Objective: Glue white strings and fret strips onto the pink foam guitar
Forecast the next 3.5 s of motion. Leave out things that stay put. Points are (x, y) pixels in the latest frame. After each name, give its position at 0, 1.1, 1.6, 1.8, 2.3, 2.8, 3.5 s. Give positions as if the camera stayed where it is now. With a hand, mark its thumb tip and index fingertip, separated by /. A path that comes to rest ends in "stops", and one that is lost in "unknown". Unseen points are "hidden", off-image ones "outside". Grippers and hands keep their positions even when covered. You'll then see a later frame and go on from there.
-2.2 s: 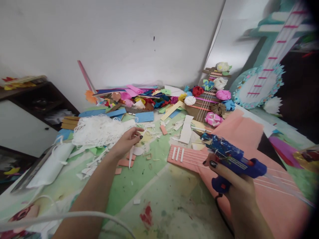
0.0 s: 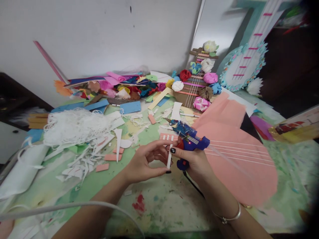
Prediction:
blue hot glue gun: (189, 139) (221, 134) stops
small white foam fret strip: (169, 158) (177, 144) (176, 146) (175, 144) (175, 142) (177, 140) (175, 143)
left hand: (169, 172)/(173, 144) (174, 148)/(180, 147) (180, 147)/(180, 146) (178, 147)/(180, 143) (172, 148)/(175, 138) (172, 146)/(179, 134) (180, 151)/(182, 142)
right hand: (172, 147)/(175, 144) (200, 131)/(201, 131) stops

